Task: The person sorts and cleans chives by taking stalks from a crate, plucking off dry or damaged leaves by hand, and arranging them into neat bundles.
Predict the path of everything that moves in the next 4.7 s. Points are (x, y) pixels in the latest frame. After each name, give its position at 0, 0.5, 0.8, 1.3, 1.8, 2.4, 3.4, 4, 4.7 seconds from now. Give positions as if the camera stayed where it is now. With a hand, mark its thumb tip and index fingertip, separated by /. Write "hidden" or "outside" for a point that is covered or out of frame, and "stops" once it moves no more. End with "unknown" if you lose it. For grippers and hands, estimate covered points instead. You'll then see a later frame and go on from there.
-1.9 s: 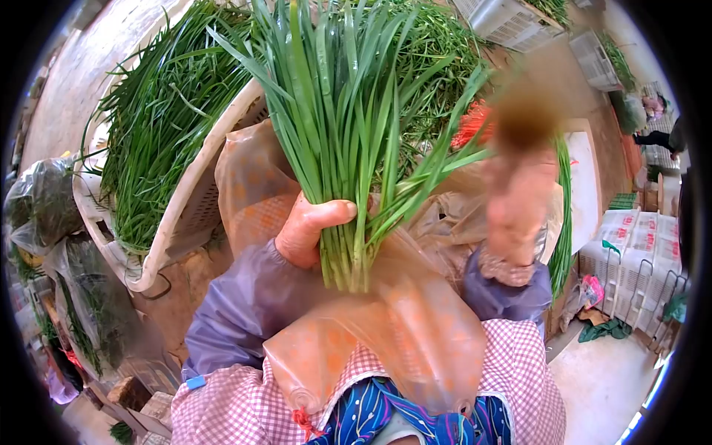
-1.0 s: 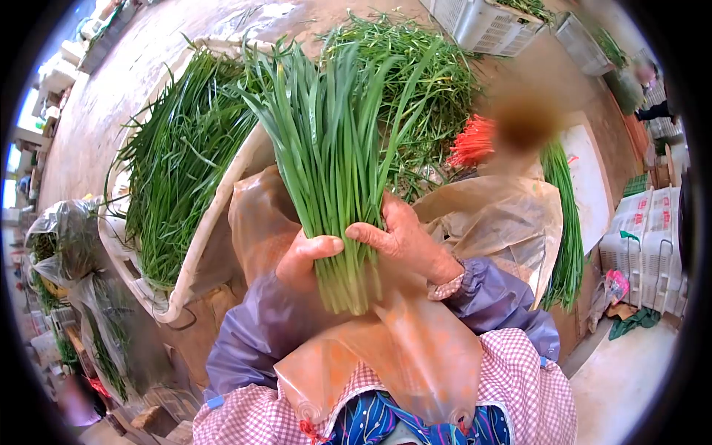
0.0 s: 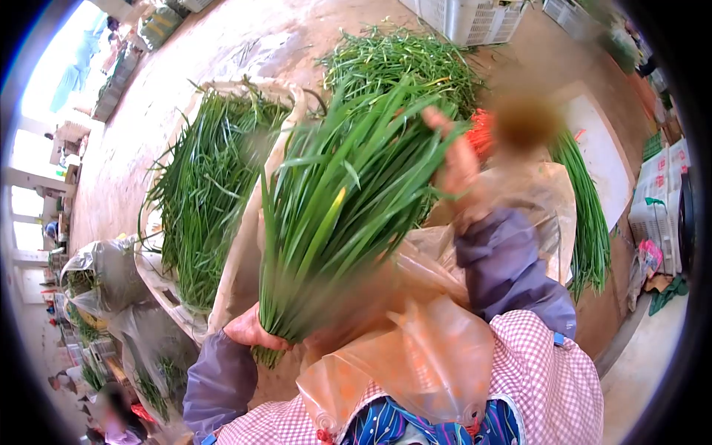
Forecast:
bunch of green chives: (334, 217) (320, 230) (321, 225) (327, 226) (354, 209) (367, 217) (295, 231) (403, 149) (612, 139)
left hand: (287, 349)/(300, 326) (291, 350)/(305, 317) (293, 346)/(304, 318) (287, 345)/(301, 325) (245, 280)/(251, 231) (253, 270)/(260, 239) (267, 194)/(280, 185) (349, 141)/(321, 73) (635, 96)/(624, 72)
right hand: (435, 111)/(418, 111) (334, 214)/(336, 212) (355, 188)/(354, 198) (423, 170)/(417, 161) (447, 121)/(449, 115) (512, 99)/(501, 94) (309, 277)/(286, 198) (397, 202)/(380, 166) (601, 160)/(580, 111)

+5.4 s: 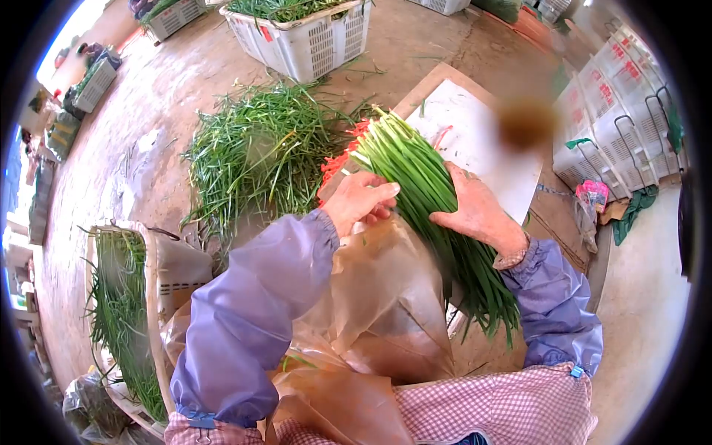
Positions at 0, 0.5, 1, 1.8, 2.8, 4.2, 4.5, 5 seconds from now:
bunch of green chives: (432, 200) (423, 184) (422, 185) (435, 188) (438, 185) (435, 183) (431, 179) (421, 193)
left hand: (396, 185)/(389, 193) (359, 97)/(362, 96) (388, 112)/(388, 104) (393, 136)/(397, 126) (402, 166)/(397, 153) (360, 157)/(355, 160) (304, 187)/(292, 152) (247, 268)/(235, 236)
right hand: (436, 216)/(451, 162) (428, 225)/(443, 150) (426, 211)/(422, 151) (430, 232)/(427, 192) (428, 229)/(427, 189) (428, 208)/(443, 150) (425, 213)/(448, 150) (424, 169)/(426, 121)

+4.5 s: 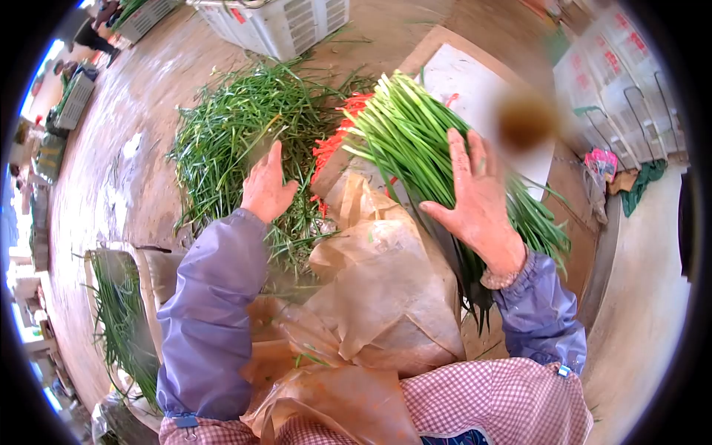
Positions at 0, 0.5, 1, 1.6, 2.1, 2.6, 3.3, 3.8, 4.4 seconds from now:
bunch of green chives: (436, 161) (453, 158) (457, 141) stops
bunch of green chives: hidden hidden hidden hidden (118, 278) (98, 302) (96, 318) (102, 332) (113, 350)
left hand: (292, 180)/(274, 142) (240, 281)/(222, 249) (112, 333)/(109, 328) (115, 279)/(96, 275) (116, 284)/(104, 280) (96, 305)/(86, 296) (102, 319)/(85, 313) (118, 340)/(92, 330) (101, 306)/(96, 294)
right hand: (432, 202)/(457, 130) (429, 155)/(429, 97) (145, 328)/(139, 322) (144, 320)/(140, 310) (144, 317)/(138, 309) (141, 318)/(137, 310) (90, 331)/(85, 312) (95, 338)/(84, 321) (115, 357)/(106, 349)

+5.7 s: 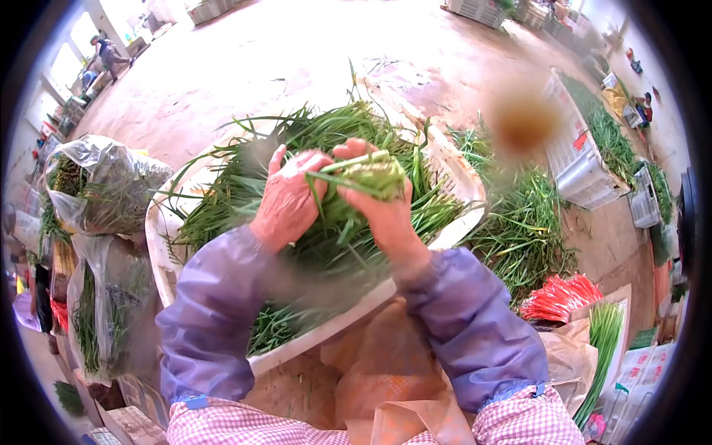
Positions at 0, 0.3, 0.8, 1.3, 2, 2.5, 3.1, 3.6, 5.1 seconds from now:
bunch of green chives: (345, 206) (326, 292) (478, 432) (478, 401) (417, 402) (441, 367) (515, 378) (407, 401) (397, 386)
left hand: (323, 176)/(331, 166) (306, 263)/(320, 217) outside/(457, 388) (504, 412)/(504, 354) (482, 372)/(447, 356) (491, 351)/(461, 317) (507, 432)/(501, 348) outside/(374, 435) outside/(359, 443)
right hand: (344, 187)/(354, 143) (312, 297)/(321, 257) (592, 316)/(576, 303) (564, 320)/(547, 304) (456, 341)/(423, 342) (457, 301)/(432, 306) (544, 351)/(525, 335) (525, 321)/(505, 297) (527, 339)/(541, 319)

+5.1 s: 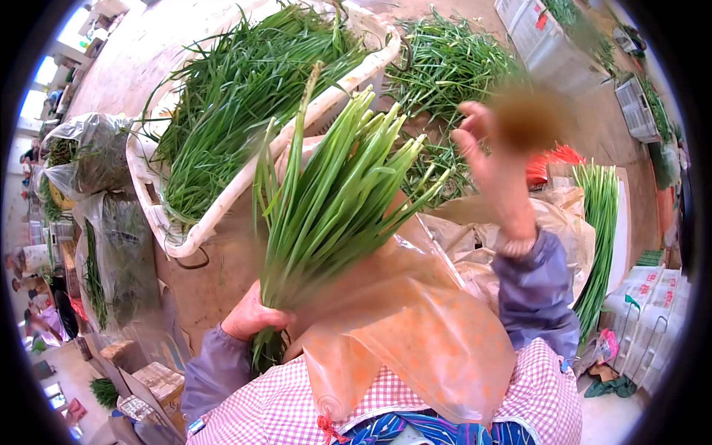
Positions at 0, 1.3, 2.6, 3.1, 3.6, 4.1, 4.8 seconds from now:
bunch of green chives: (328, 217) (333, 214) (349, 212) (354, 226) (358, 235) (366, 230) (358, 181)
left hand: (293, 319)/(298, 293) (295, 316)/(302, 287) (300, 313)/(305, 290) (302, 311)/(309, 281) (302, 311)/(304, 273) (303, 309)/(303, 270) (284, 271)/(275, 223)
right hand: (453, 134)/(463, 108) (378, 143)/(392, 121) (432, 113)/(427, 112) (480, 102)/(486, 92) (402, 163)/(403, 162) (477, 154)/(477, 144) (427, 167)/(389, 172)

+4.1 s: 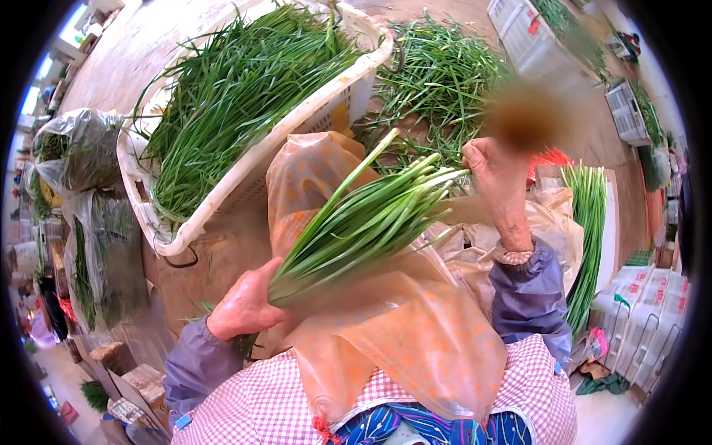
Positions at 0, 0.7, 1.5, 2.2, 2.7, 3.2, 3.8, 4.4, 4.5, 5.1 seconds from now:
bunch of green chives: (356, 228) (349, 179) (371, 245) (397, 237) (384, 236) (385, 234) (389, 242) (391, 244) (392, 232) (374, 244)
left hand: (293, 307)/(293, 268) (274, 268)/(266, 220) (292, 282)/(294, 176) (402, 258)/(403, 225) (373, 249)/(383, 223) (384, 258)/(388, 217) (388, 259)/(388, 212) (392, 258)/(400, 215) (389, 259)/(398, 212) (375, 271)/(392, 227)
right hand: (466, 153)/(467, 144) (416, 166)/(379, 171) (447, 154)/(397, 141) (479, 207)/(480, 207) (499, 240)/(495, 242) (426, 166)/(423, 147) (402, 150)/(401, 144) (424, 130)/(431, 136) (445, 107)/(447, 121) (487, 118)/(470, 112)

